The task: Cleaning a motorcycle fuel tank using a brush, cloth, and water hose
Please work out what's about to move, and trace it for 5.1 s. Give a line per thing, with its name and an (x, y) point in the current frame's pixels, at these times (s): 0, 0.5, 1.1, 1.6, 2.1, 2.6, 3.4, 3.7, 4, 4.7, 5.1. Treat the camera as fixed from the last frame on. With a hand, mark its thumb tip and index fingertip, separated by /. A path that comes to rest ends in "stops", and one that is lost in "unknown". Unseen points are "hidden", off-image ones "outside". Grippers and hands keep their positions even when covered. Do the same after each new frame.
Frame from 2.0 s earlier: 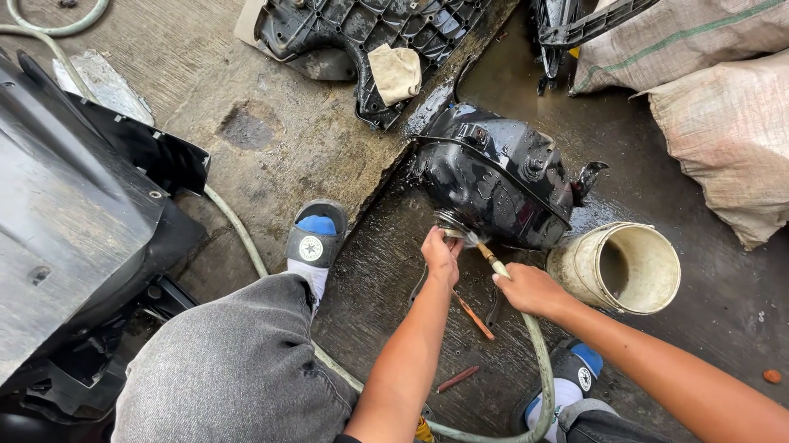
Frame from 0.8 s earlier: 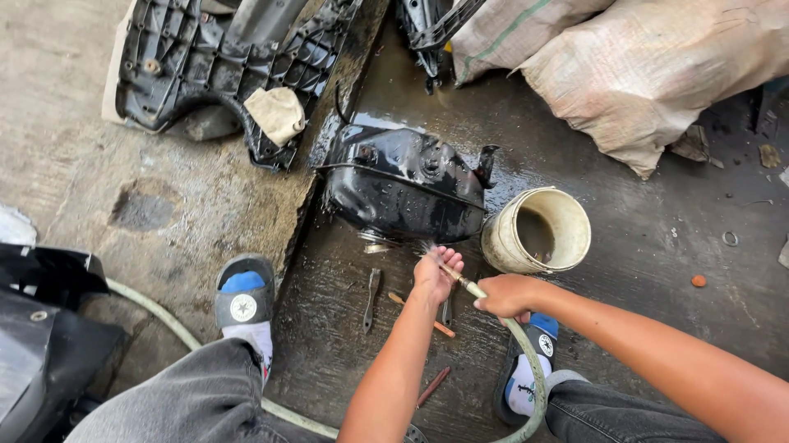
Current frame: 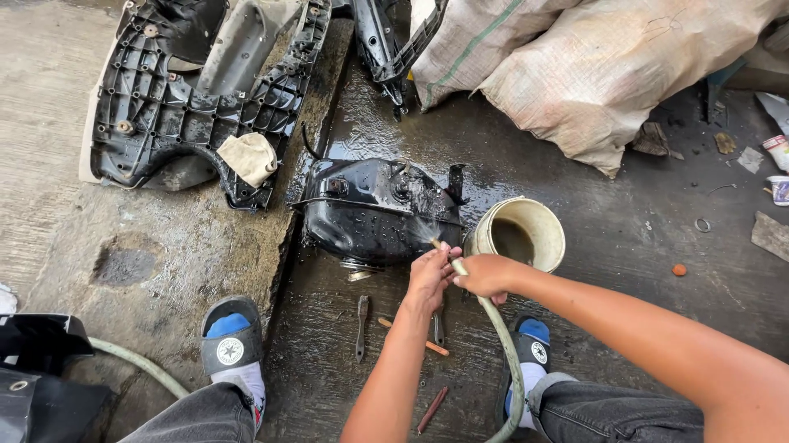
pale green water hose: (501, 327) (500, 310) (489, 313) (497, 328) (497, 334) (462, 328) stops
small purple cloth: hidden hidden hidden hidden hidden hidden hidden hidden hidden (544, 212) (501, 242)
left hand: (444, 247)/(448, 248) (449, 238)/(455, 238) (413, 229)/(414, 237) (432, 244)/(431, 250) (423, 262)/(424, 267) (377, 300)/(364, 308) (491, 229)/(488, 226) (518, 231)/(517, 227) (521, 234)/(517, 229) (524, 225)/(526, 220) (511, 230)/(504, 224)
right hand: (461, 280)/(476, 284) (410, 212)/(407, 223) (439, 274)/(447, 281) (450, 282)/(454, 292) (447, 300)/(449, 297) (505, 213)/(505, 215) (524, 272)/(530, 275) (512, 267)/(515, 272) (511, 265)/(512, 268) (541, 227)/(538, 203) (500, 261)/(490, 252)

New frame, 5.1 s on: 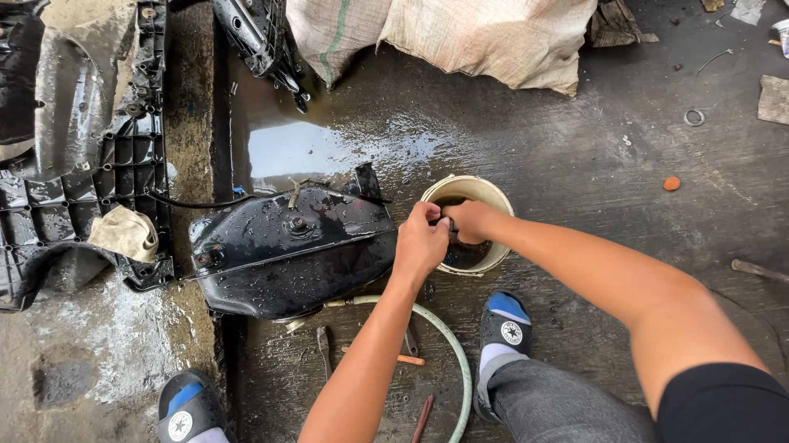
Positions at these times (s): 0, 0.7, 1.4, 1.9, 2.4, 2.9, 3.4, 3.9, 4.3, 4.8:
black motorcycle fuel tank: (293, 251) (293, 251) (313, 248) (311, 222) (318, 181) (327, 172) (350, 185) (349, 258) (353, 257) (343, 256)
small purple cloth: (449, 226) (465, 253) stops
left hand: (447, 224)/(440, 214) (361, 242)/(360, 223) (219, 285)/(214, 267) (203, 247)/(198, 256) (195, 195)/(195, 212) (183, 183)/(191, 205) (204, 250)/(210, 268) (250, 336)/(267, 338) (262, 339)/(279, 339) (263, 330)/(279, 329)
right hand: (462, 234)/(450, 224) (458, 223)/(459, 206) (368, 241)/(377, 234) (363, 208)/(374, 206) (364, 121)/(372, 124) (400, 94)/(387, 116) (377, 41)/(385, 75) (315, 152)/(331, 166) (319, 137)/(334, 152) (315, 152)/(326, 149)

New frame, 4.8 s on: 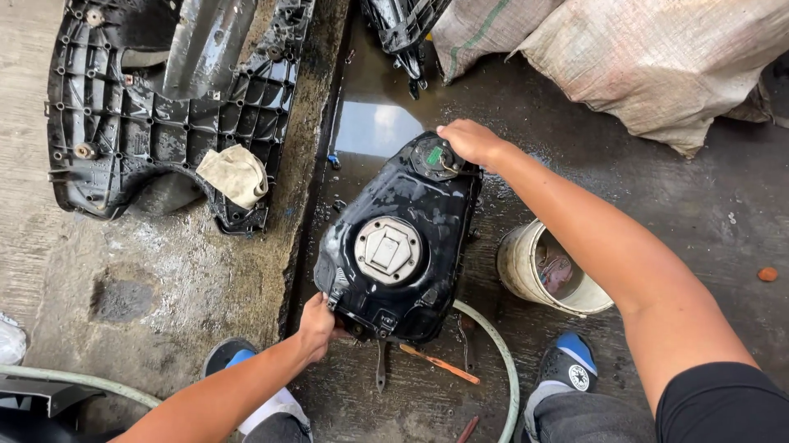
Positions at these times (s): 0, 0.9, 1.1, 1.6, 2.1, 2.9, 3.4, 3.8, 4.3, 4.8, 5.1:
black motorcycle fuel tank: (398, 240) (408, 242) (406, 241) (409, 258) (430, 240) stops
pale green water hose: (497, 338) (506, 365) (510, 372) (503, 426) (492, 370) stops
small purple cloth: (556, 272) (556, 272) (556, 272) (556, 272) (556, 272) (556, 272) (567, 285) (578, 264) (568, 244) (424, 206) (425, 208)
left hand: (327, 293)/(342, 296) (337, 303)/(340, 303) (338, 313)/(342, 311) (376, 346)/(375, 347) (352, 337)/(333, 286) (375, 329)/(365, 268) (368, 253)/(345, 244) (399, 242)/(384, 223) (418, 294)/(410, 218) (413, 303)/(400, 215) (410, 301)/(400, 215)
right hand: (440, 136)/(442, 135) (470, 330)/(473, 315) (474, 331)/(474, 314) (460, 405)/(430, 372) (485, 356)/(491, 294) (588, 267)/(581, 264) (568, 281)/(576, 286) (583, 261)/(562, 260) (583, 231)/(555, 233) (431, 221)/(412, 200) (439, 227)/(426, 211)

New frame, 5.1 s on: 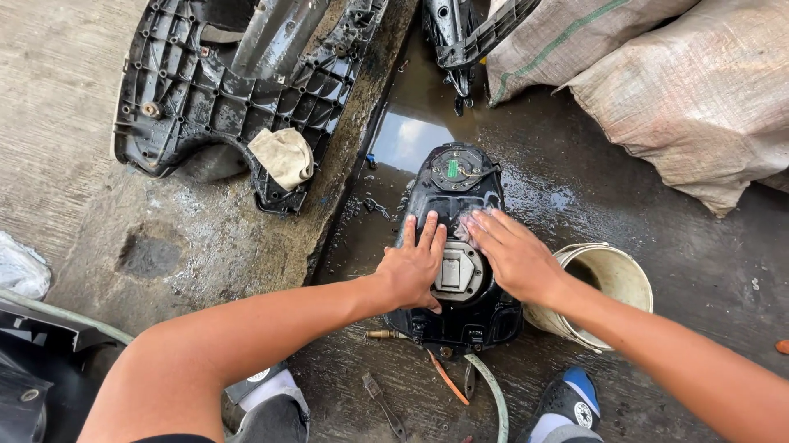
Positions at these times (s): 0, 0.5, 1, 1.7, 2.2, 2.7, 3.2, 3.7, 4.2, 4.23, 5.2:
small purple cloth: (470, 224) (480, 229) (480, 221) (504, 249) (496, 278) (489, 271) (492, 270) (446, 233) (447, 232) (445, 235) (424, 260)
left hand: (438, 312)/(440, 227) (438, 311)/(442, 228) (438, 312)/(445, 229) (451, 307)/(452, 220) (452, 294)/(433, 217) (470, 297)/(440, 231) (470, 297)/(440, 232) (466, 295)/(434, 230) (462, 293)/(423, 243) (461, 293)/(423, 242) (422, 265)/(417, 228)
right hand: (480, 244)/(469, 227) (494, 242)/(475, 235) (505, 236)/(480, 225) (509, 275)/(501, 250) (496, 297)/(494, 278) (483, 276)/(487, 264) (492, 281)/(486, 270) (452, 234)/(440, 230) (453, 233)/(444, 230) (452, 234)/(443, 233) (432, 265)/(429, 273)

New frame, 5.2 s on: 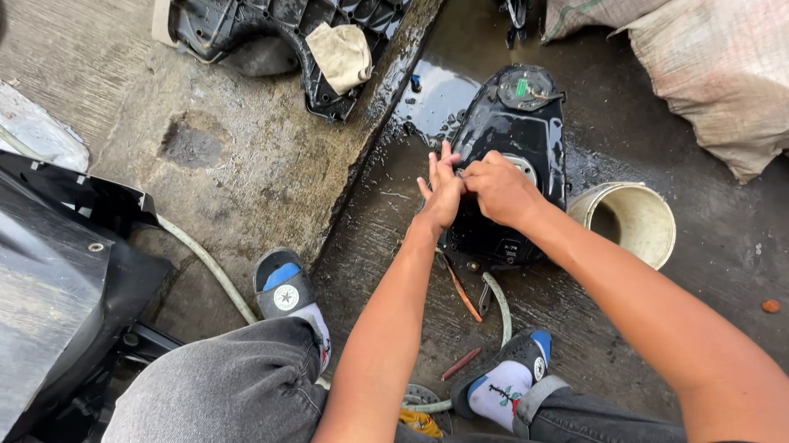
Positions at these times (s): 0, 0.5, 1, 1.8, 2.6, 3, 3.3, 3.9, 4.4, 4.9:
small purple cloth: (466, 181) (517, 191) (503, 171) (477, 160) (481, 189) (484, 207) (512, 215) (503, 229) (484, 237) (616, 244)
left hand: (461, 189)/(457, 157) (476, 195)/(474, 160) (480, 189)/(474, 164) (453, 183)/(447, 153) (437, 167)/(443, 150) (482, 177)/(466, 144) (490, 191)/(476, 157) (489, 190)/(475, 157) (486, 187)/(472, 155) (481, 193)/(465, 156)
right hand: (473, 186)/(469, 195) (515, 202)/(510, 194) (500, 185)/(495, 182) (479, 163)/(475, 160) (460, 187)/(449, 175) (470, 214)/(457, 196) (522, 216)/(512, 206) (493, 239)/(488, 232) (485, 242)/(478, 235) (608, 241)/(599, 230)

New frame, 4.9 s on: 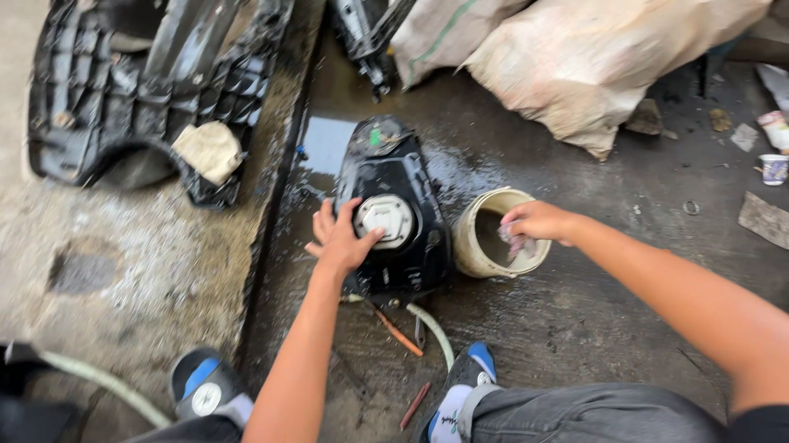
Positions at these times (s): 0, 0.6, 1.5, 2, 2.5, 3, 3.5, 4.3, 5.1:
small purple cloth: (514, 237) (481, 242) (339, 207) (348, 195) (343, 184) (340, 153) (353, 127) (320, 205) (343, 167)
left hand: (380, 230)/(359, 200) (380, 230)/(348, 201) (338, 221)/(338, 192) (347, 216)/(349, 190) (350, 202)/(347, 180) (345, 171)/(345, 156) (351, 139)/(358, 129) (330, 231)/(326, 209) (354, 191)/(360, 172)
right hand: (506, 238)/(498, 229) (480, 249)/(476, 240) (400, 192)/(401, 168) (403, 197)/(406, 172) (404, 199)/(404, 172) stops

